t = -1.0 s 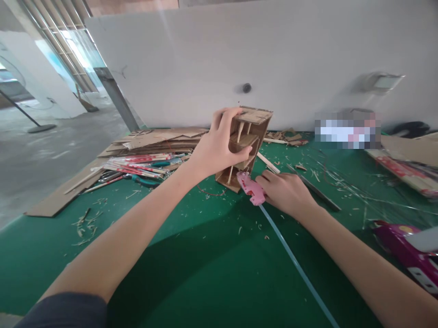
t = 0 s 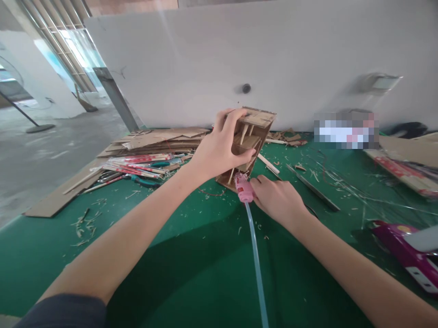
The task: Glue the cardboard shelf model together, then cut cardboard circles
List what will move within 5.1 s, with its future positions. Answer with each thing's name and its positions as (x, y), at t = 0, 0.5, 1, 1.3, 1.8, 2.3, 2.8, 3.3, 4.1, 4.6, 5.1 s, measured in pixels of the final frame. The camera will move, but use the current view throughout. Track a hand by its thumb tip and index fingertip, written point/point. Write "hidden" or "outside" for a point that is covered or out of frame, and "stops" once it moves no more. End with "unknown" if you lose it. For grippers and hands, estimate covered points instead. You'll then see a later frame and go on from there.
pink hot glue gun: (244, 188) (245, 188) (249, 193) (249, 195) (254, 192) (252, 191) (254, 190) (248, 195) (254, 191) (264, 178) (266, 174)
right hand: (258, 191)/(259, 191) (263, 188)/(260, 189) (262, 193)/(264, 192) (262, 195)/(264, 194) (270, 193)/(270, 192) (260, 194)/(267, 192) (267, 193)/(270, 191) (259, 196)/(264, 195) (268, 193)/(269, 191) (260, 184)/(263, 188) (257, 183)/(260, 184)

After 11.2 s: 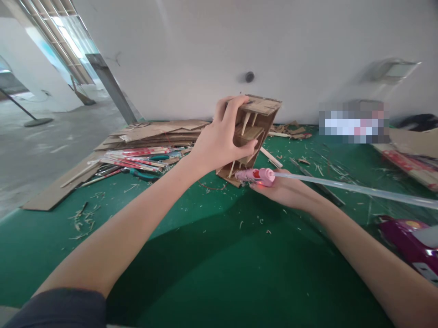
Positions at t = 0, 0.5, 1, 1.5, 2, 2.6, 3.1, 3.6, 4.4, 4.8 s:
cardboard shelf model: (248, 138) (248, 138) (248, 138) (248, 139) (248, 139) (247, 140) (239, 126) (236, 126) (225, 130) (229, 128)
pink hot glue gun: hidden (261, 172) (257, 176) (262, 173) (261, 174) (267, 173) (277, 163) (275, 160) (267, 145) (268, 145)
left hand: (250, 143)/(252, 102) (250, 143)/(253, 102) (250, 143)/(254, 100) (248, 143)/(253, 101) (250, 143)/(254, 102) (248, 142)/(252, 101) (238, 136)/(239, 95) (237, 135)/(234, 94) (226, 125)/(203, 80) (229, 121)/(207, 77)

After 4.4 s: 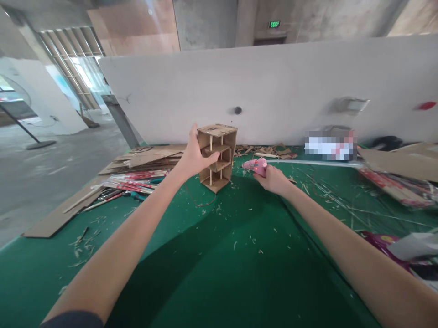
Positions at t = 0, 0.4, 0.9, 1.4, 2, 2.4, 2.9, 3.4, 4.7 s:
cardboard shelf model: (217, 158) (221, 155) (222, 151) (223, 152) (212, 131) (202, 130) (216, 153) (216, 156) (211, 153)
left hand: (218, 154)/(198, 121) (220, 151)/(201, 118) (220, 144)/(200, 118) (218, 146)/(200, 125) (195, 116)/(180, 112) (184, 114)/(175, 112) (200, 140)/(189, 118) (205, 153)/(192, 126) (202, 152)/(191, 132)
right hand: (255, 175)/(260, 175) (257, 181)/(263, 180) (268, 191)/(275, 189) (241, 203)/(250, 210) (220, 179)/(219, 180) (221, 180)/(221, 182) (224, 182)/(226, 174) (238, 175)/(236, 175) (233, 188)/(232, 181)

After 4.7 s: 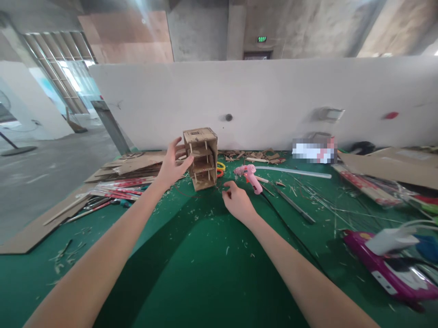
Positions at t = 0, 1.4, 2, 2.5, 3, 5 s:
cardboard shelf model: (202, 159) (194, 159) (192, 157) (196, 154) stops
left hand: (193, 157)/(183, 139) (188, 156)/(177, 138) (189, 155)/(179, 146) (176, 153)/(172, 147) unknown

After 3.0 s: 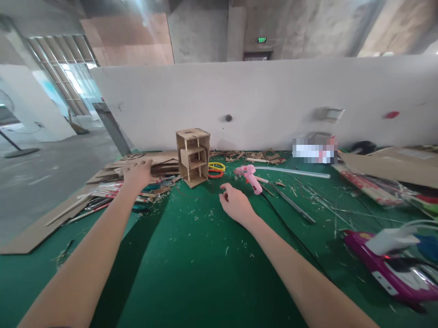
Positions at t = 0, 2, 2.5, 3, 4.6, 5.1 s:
notched flat cardboard sheet: (45, 225) hidden hidden (154, 202) (201, 249) (199, 254)
right hand: (222, 195)/(220, 189) (220, 198)/(218, 191) (228, 207)/(230, 203) (252, 189)/(251, 181) unknown

